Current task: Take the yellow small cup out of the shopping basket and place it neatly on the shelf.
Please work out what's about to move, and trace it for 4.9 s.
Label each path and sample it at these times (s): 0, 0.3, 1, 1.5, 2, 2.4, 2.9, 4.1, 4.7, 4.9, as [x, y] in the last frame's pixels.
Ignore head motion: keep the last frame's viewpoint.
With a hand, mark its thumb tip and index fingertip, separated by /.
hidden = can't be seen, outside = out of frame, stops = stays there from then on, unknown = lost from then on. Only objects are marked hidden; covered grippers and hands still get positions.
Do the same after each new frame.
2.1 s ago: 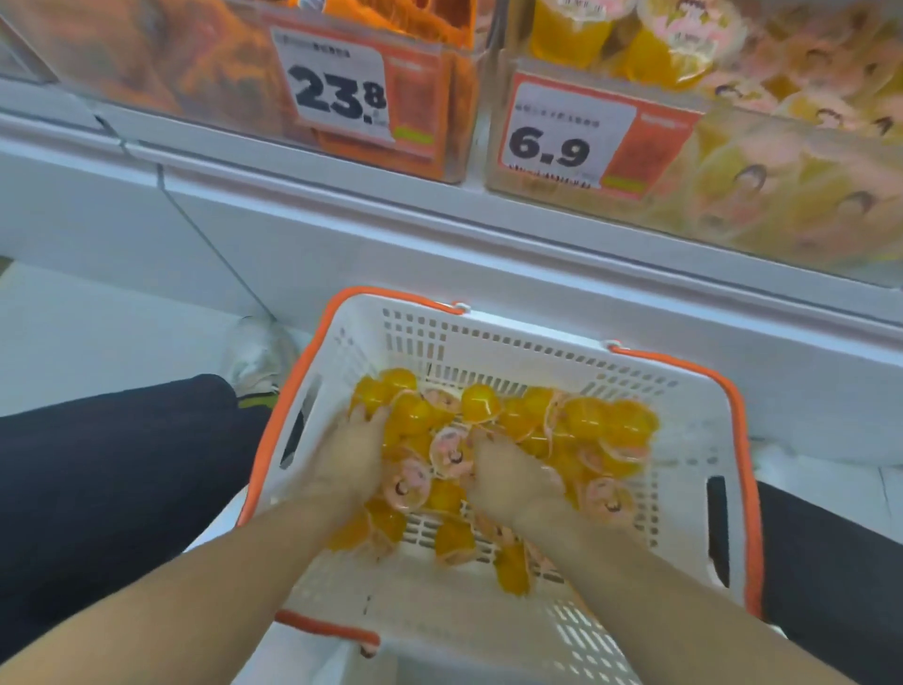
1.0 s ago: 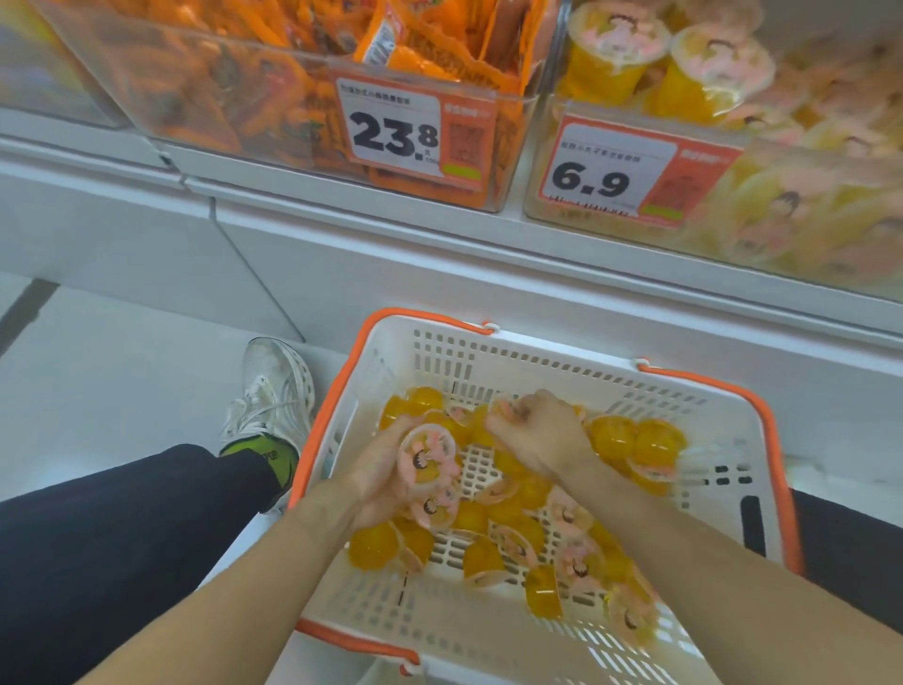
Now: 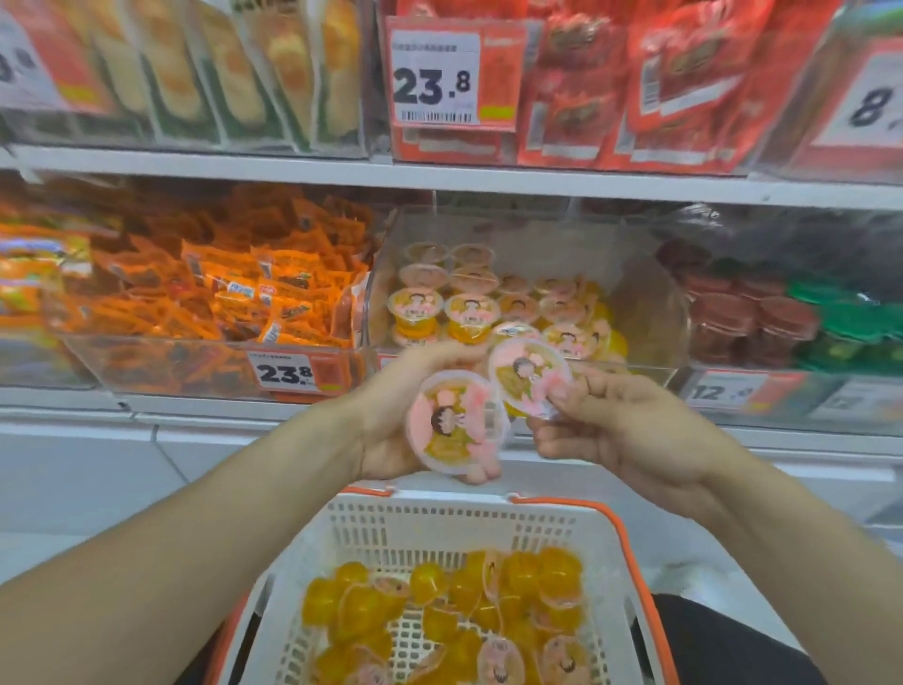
yellow jelly cup: [528, 376] [537, 281] [514, 264] stops
yellow jelly cup: [456, 421] [474, 396] [467, 369] [488, 338] [493, 342] [524, 282] [516, 290] stops
left hand: [489, 350]/[506, 397] [496, 354]/[508, 372] [458, 328]/[496, 350] [484, 322]/[504, 335] [492, 295]/[500, 334] [468, 343]/[455, 323] [463, 369]/[445, 343] [381, 608]/[377, 555] [373, 580]/[371, 557] [336, 556]/[357, 564]
right hand: [546, 389]/[546, 413] [546, 295]/[538, 297] [517, 268]/[511, 274] [489, 269]/[488, 301] [507, 352]/[515, 361] [527, 288]/[522, 288] [523, 295]/[526, 308] [450, 578]/[452, 571] [418, 590]/[407, 552] [419, 617]/[407, 579]

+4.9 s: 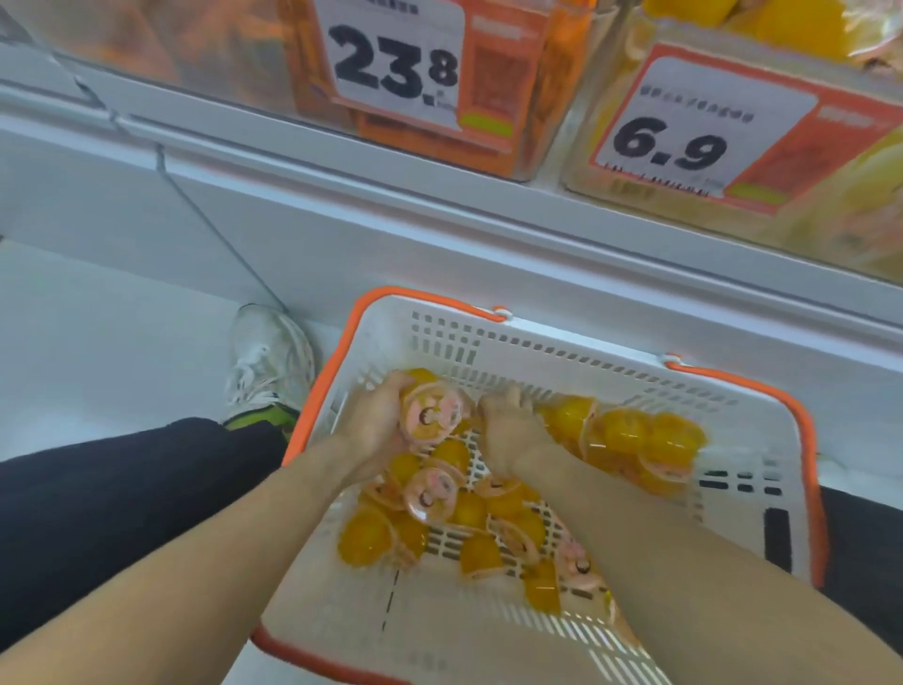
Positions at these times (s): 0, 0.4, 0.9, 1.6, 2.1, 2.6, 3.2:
yellow jelly cup: [487, 415] [481, 422] [626, 400] outside outside outside outside
yellow jelly cup: [432, 412] [435, 435] [480, 448] [842, 268] [852, 218] outside outside
left hand: [417, 377]/[443, 392] [434, 400]/[445, 434] [549, 430]/[545, 471] outside outside/[892, 210] outside unknown
right hand: [493, 444]/[482, 402] [465, 436]/[470, 410] [629, 340]/[562, 373] outside outside outside outside

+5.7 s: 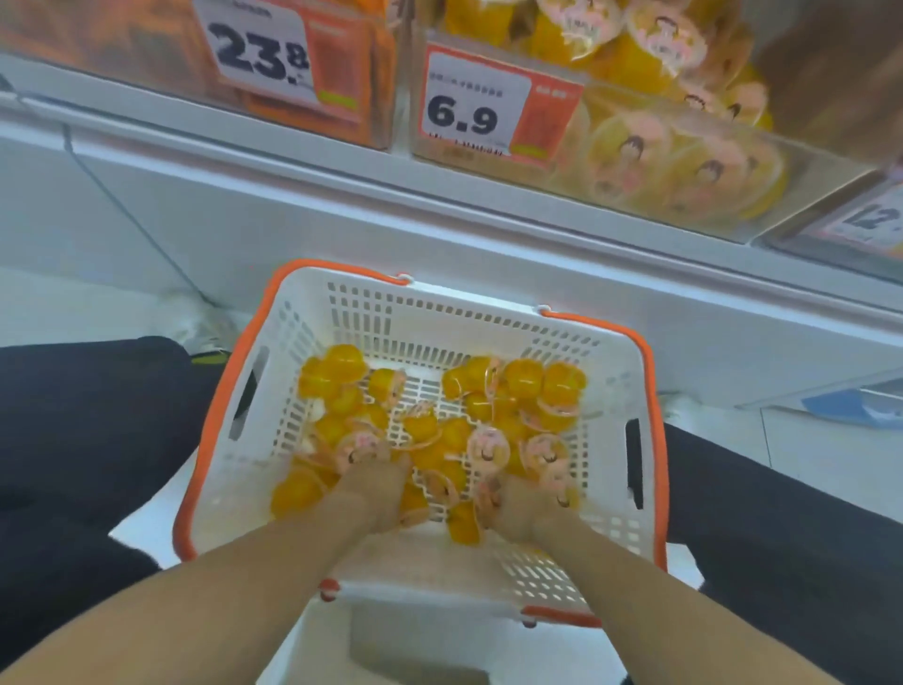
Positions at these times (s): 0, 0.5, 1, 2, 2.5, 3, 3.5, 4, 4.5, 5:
yellow jelly cup: hidden hidden [483, 448] [694, 66] outside [722, 20] [723, 36] [742, 5] stops
yellow jelly cup: [361, 451] [382, 454] [401, 456] [619, 222] [662, 199] [671, 209] [661, 207] [673, 166] [710, 72] [726, 87]

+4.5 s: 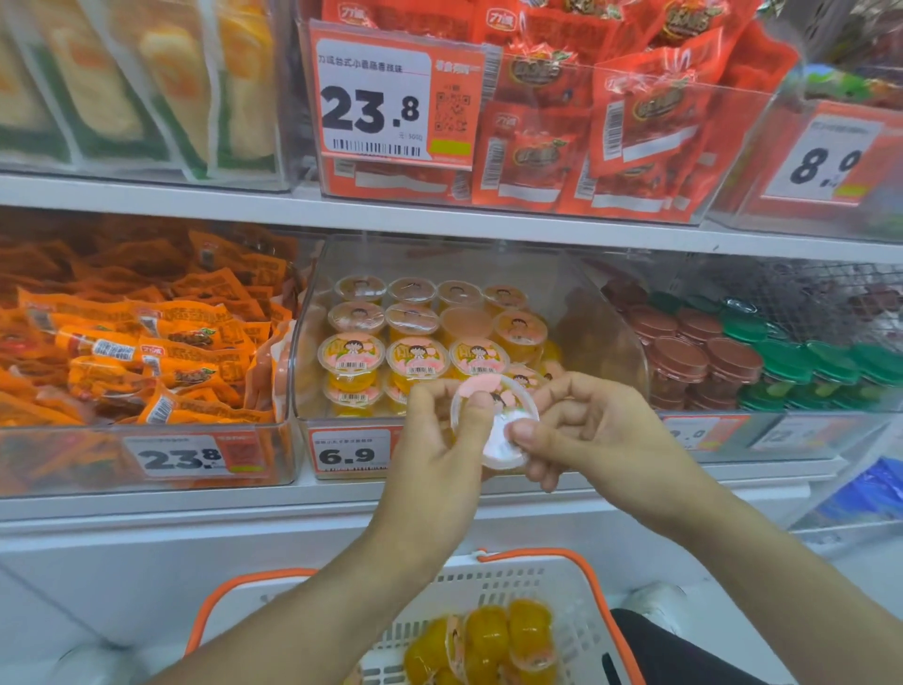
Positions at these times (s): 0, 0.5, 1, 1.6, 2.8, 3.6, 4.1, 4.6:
yellow jelly cup: [492, 419] [533, 372] [531, 368] [528, 376] stops
yellow jelly cup: hidden hidden hidden hidden outside [347, 607] [394, 491] [363, 370]
yellow jelly cup: hidden hidden hidden outside outside hidden hidden [304, 534]
left hand: [482, 384]/[479, 385] [463, 459]/[438, 429] [461, 460]/[440, 425] [384, 666]/[368, 673] outside unknown
right hand: [515, 432]/[523, 416] [554, 364]/[572, 355] [531, 368]/[557, 364] [425, 642]/[427, 635] outside [356, 633]/[370, 621] [390, 463]/[399, 467] [380, 359]/[394, 364]

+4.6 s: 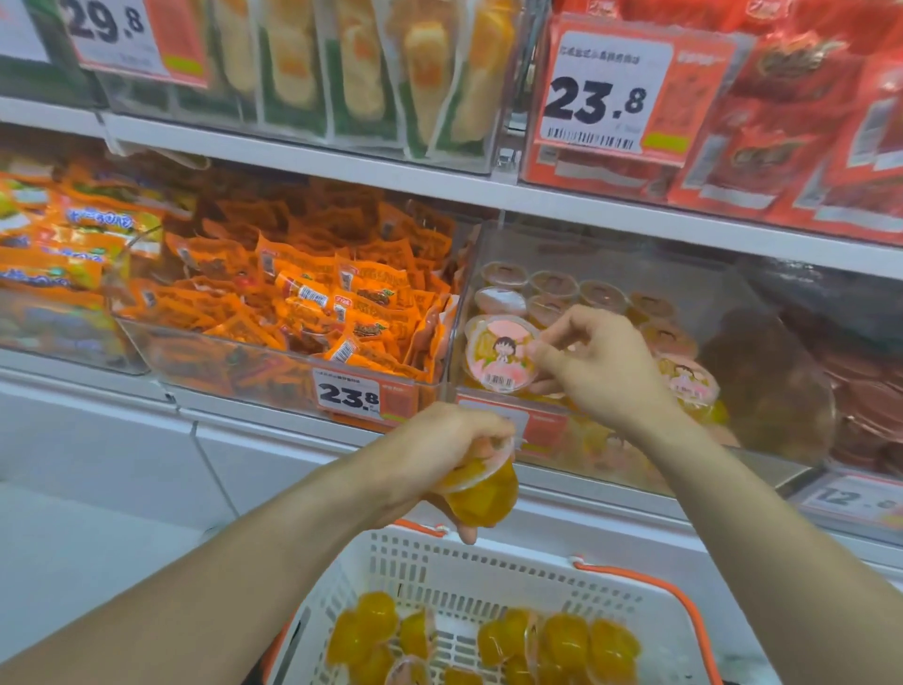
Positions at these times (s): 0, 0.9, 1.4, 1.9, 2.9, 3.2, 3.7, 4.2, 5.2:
yellow jelly cup: [480, 483] [518, 412] [550, 405] [568, 373] [563, 379] [569, 380] [564, 381] stops
left hand: [521, 434]/[518, 472] [540, 393]/[516, 390] [560, 331]/[559, 347] [506, 372]/[533, 335] [517, 386]/[531, 347] [511, 381]/[530, 345] [516, 393]/[524, 356] [526, 555]/[510, 558] outside
right hand: [530, 345]/[544, 352] [546, 300]/[553, 338] [555, 399]/[569, 382] [578, 383]/[606, 377] [573, 387]/[593, 403] [583, 368]/[617, 417] [580, 380]/[598, 427] [603, 448]/[627, 498] outside

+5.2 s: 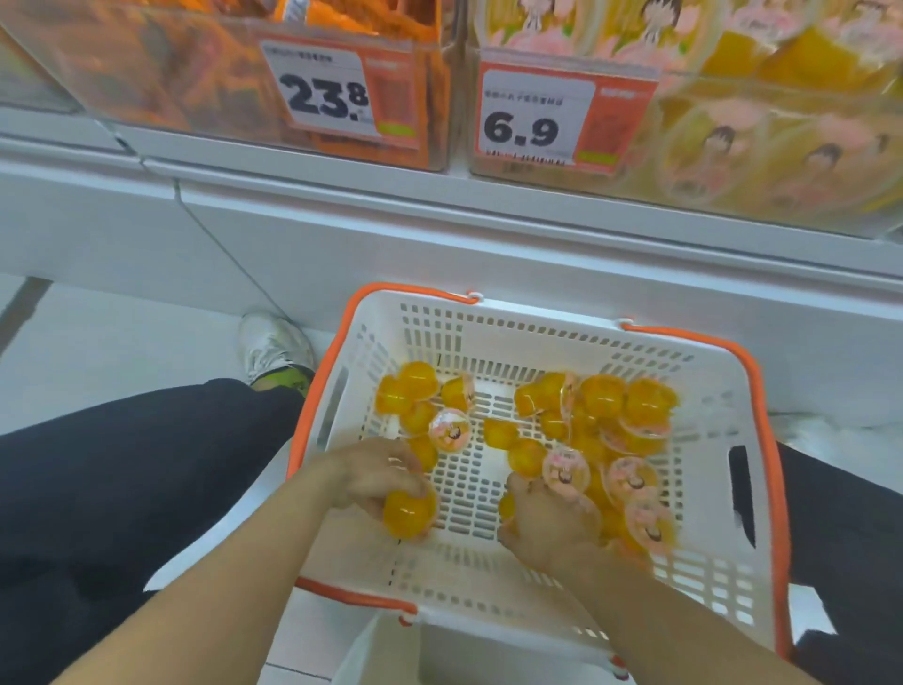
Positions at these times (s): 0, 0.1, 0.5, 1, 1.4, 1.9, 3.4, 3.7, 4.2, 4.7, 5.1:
yellow jelly cup: [514, 506] [503, 493] [523, 339] [792, 55] outside [819, 11] [834, 2] [834, 2] [834, 2] [834, 2] hidden
yellow jelly cup: [409, 511] [416, 490] [445, 397] [579, 229] [641, 222] [637, 267] [836, 137] outside outside outside [896, 61]
left hand: [431, 490]/[426, 471] [431, 460]/[436, 466] [509, 334]/[507, 349] [731, 79]/[711, 171] [736, 124]/[732, 163] [714, 193]/[716, 225] outside [799, 85]/outside [776, 174]/[834, 19] [772, 170]/[835, 13] outside
right hand: [502, 515]/[514, 482] [487, 498]/[502, 476] [522, 291]/[523, 336] [814, 106]/[746, 45] outside outside [886, 143]/[832, 155] outside outside outside outside

